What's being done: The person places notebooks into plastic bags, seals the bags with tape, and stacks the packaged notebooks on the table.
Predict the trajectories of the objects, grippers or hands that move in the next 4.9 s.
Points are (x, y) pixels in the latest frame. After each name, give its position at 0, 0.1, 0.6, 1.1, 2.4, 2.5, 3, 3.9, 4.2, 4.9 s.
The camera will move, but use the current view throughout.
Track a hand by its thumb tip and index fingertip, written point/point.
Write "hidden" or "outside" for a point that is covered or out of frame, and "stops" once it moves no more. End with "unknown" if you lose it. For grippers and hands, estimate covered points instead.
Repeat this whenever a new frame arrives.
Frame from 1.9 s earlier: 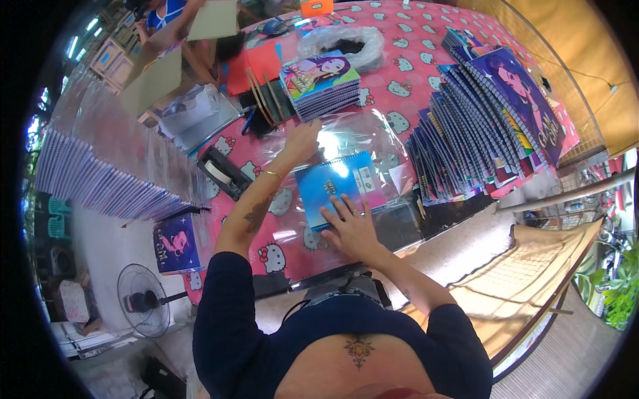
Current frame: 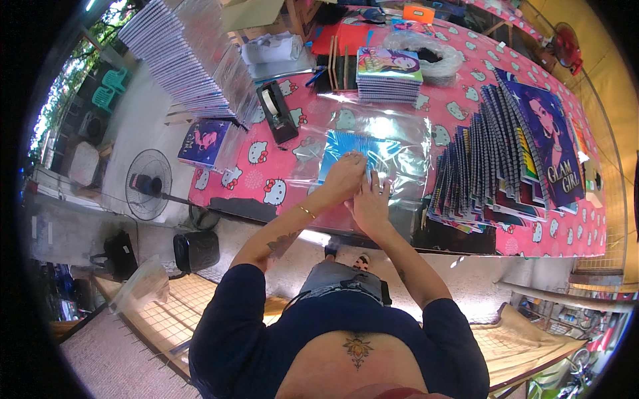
stack of blue and purple spiral notebooks: (359, 162) (360, 161) (362, 162) (358, 165) (361, 165) (360, 163) (344, 155) (322, 138) (323, 142) (338, 157)
clear plastic wrap: (363, 160) (363, 160) (363, 161) (360, 163) (362, 165) (361, 161) (346, 148) (326, 135) (326, 139) (341, 149)
left hand: (363, 167)/(366, 158) (363, 169)/(366, 159) (332, 178)/(322, 160) (289, 110)/(278, 108) (363, 185)/(352, 174) (372, 195)/(368, 180) (311, 155)/(306, 127) (284, 119)/(285, 121) (290, 123)/(295, 115) (349, 136)/(358, 116)
right hand: (349, 202)/(359, 175) (352, 198)/(363, 172) (365, 197)/(370, 170) (368, 201)/(372, 175) (364, 168)/(370, 154) (365, 146)/(371, 140) (380, 157)/(385, 125) (314, 148)/(311, 124) (300, 149)/(300, 123) (359, 174)/(348, 147)

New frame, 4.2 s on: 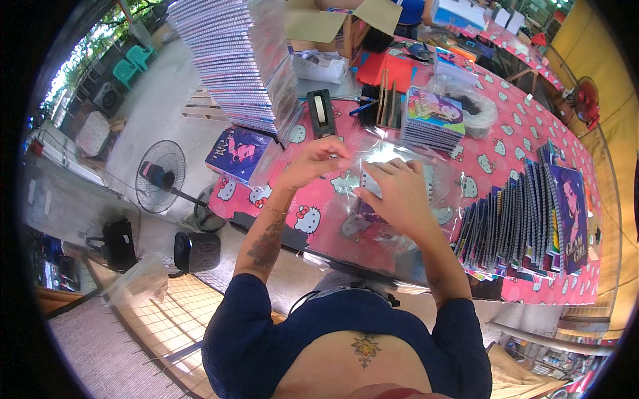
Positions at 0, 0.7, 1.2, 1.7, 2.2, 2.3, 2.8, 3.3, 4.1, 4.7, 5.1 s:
stack of blue and purple spiral notebooks: (387, 194) (383, 201) (385, 199) (384, 200) (383, 194) (384, 194) (387, 195) (388, 195) (381, 194) (401, 190) (394, 206)
clear plastic wrap: (387, 189) (390, 194) (394, 188) (393, 195) (390, 188) (391, 187) (392, 189) (393, 189) (388, 189) (408, 191) (401, 200)
left hand: (346, 161)/(352, 153) (398, 182)/(411, 166) (387, 167)/(391, 149) (376, 196)/(383, 175) (335, 133)/(324, 130) (330, 128)/(320, 129) (320, 137)/(317, 136) (314, 150)/(317, 153) (391, 162)/(388, 162) (390, 204)/(382, 166) (370, 184)/(370, 166)
right hand: (359, 193)/(363, 167) (400, 219)/(397, 194) (403, 172)/(396, 151) (401, 200)/(406, 188) (405, 180)/(406, 174) (406, 180)/(406, 173) (409, 179)/(409, 175) (409, 179)/(409, 175) (404, 178)/(408, 161) (401, 218)/(380, 208) (423, 201)/(426, 182)

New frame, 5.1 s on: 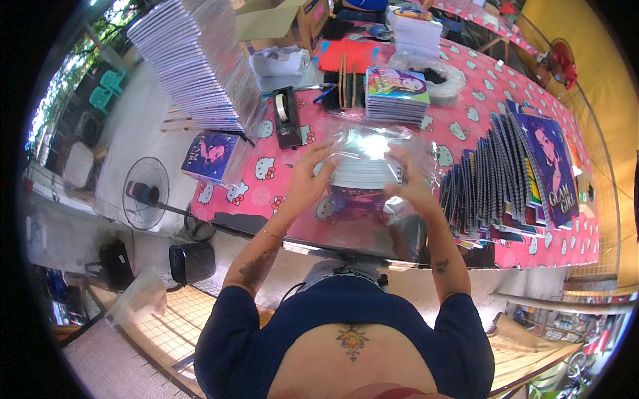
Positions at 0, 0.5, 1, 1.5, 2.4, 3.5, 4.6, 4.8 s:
stack of blue and purple spiral notebooks: (363, 183) (354, 181) (349, 185) (362, 186) (367, 192) (364, 185) (361, 179) (358, 180)
clear plastic wrap: (364, 174) (347, 171) (344, 177) (361, 175) (368, 183) (364, 175) (361, 172) (358, 173)
left hand: (331, 162)/(330, 145) (285, 126)/(285, 125) (314, 151)/(320, 142) (307, 144)/(324, 133) (371, 177)/(388, 149) (356, 174)/(355, 151) (289, 139)/(292, 141) (281, 144)/(277, 147)
right hand: (389, 172)/(390, 154) (339, 169)/(345, 146) (322, 179)/(324, 149) (403, 200)/(423, 168) (378, 147)/(380, 133) (375, 171)/(379, 156) (380, 160)/(378, 150) (378, 161)/(377, 150)

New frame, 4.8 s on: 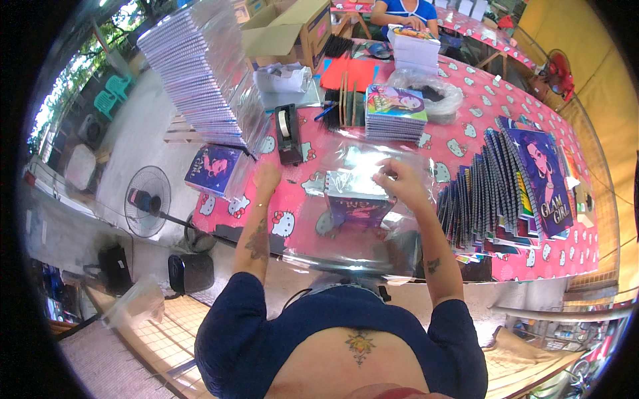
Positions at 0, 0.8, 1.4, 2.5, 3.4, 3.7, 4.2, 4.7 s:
stack of blue and purple spiral notebooks: (358, 197) (361, 195) (230, 169) (215, 155) stops
clear plastic wrap: (358, 190) (362, 188) (229, 169) (218, 156) stops
stack of blue and purple spiral notebooks: (540, 181) (540, 181) (540, 181) (540, 181) (535, 177) (540, 161) (552, 167) (328, 205)
left hand: (286, 160)/(281, 162) (343, 169)/(351, 158) (220, 184)/(208, 183) (482, 199)/(526, 172) (490, 194)/(523, 163) (500, 180)/(528, 143) (496, 178)/(525, 118) (309, 229)/(300, 195)
right hand: (377, 178)/(377, 168) (387, 182)/(396, 158) (373, 201)/(373, 179) (560, 260)/(588, 244) (542, 226)/(560, 210) (561, 188)/(571, 182) (564, 207)/(599, 150) (346, 234)/(374, 186)

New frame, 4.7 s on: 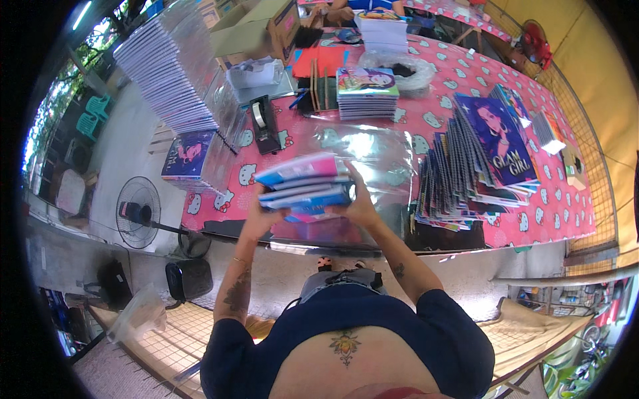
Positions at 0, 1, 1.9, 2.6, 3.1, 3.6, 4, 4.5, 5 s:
stack of blue and purple spiral notebooks: (305, 186) (318, 197) (350, 176) (345, 180) stops
left hand: (289, 213)/(277, 180) (326, 205)/(311, 154) (336, 170)/(325, 174) (311, 232)/(314, 224) (314, 228)/(315, 221) (294, 227)/(293, 221) (298, 156)/(299, 158) (310, 169)/(311, 173) (279, 221)/(280, 222)
right hand: (327, 212)/(348, 161) (324, 211)/(338, 179) (380, 179)/(378, 183) (363, 241)/(362, 233) (360, 241)/(361, 231) (384, 238)/(384, 235) (408, 176)/(406, 181) (392, 181)/(387, 188) (404, 225)/(403, 234)

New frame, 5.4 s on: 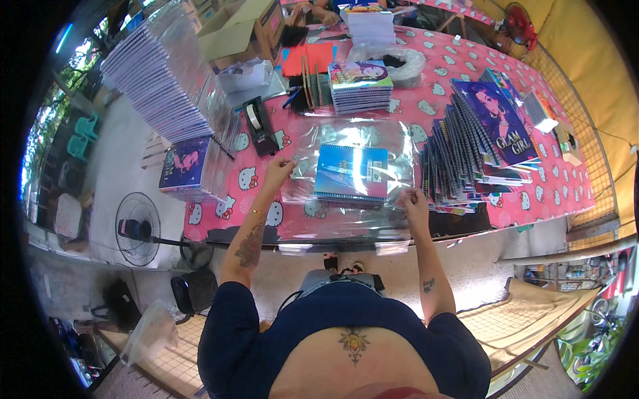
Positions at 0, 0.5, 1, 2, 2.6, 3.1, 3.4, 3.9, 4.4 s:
left hand: (296, 163)/(294, 167) (308, 169)/(310, 173) (294, 166)/(293, 170) (405, 185)/(385, 179) (358, 136)/(358, 133) (354, 124)/(350, 118) (352, 134)/(349, 127) (349, 175)/(350, 172) (345, 170)/(347, 164)
right hand: (405, 189)/(404, 189) (391, 183)/(387, 186) (389, 209)/(402, 196) (339, 217)/(342, 198) (338, 219)/(341, 200) (340, 218)/(342, 198) (338, 216)/(340, 194) (371, 182)/(376, 171) (382, 171)/(394, 162)

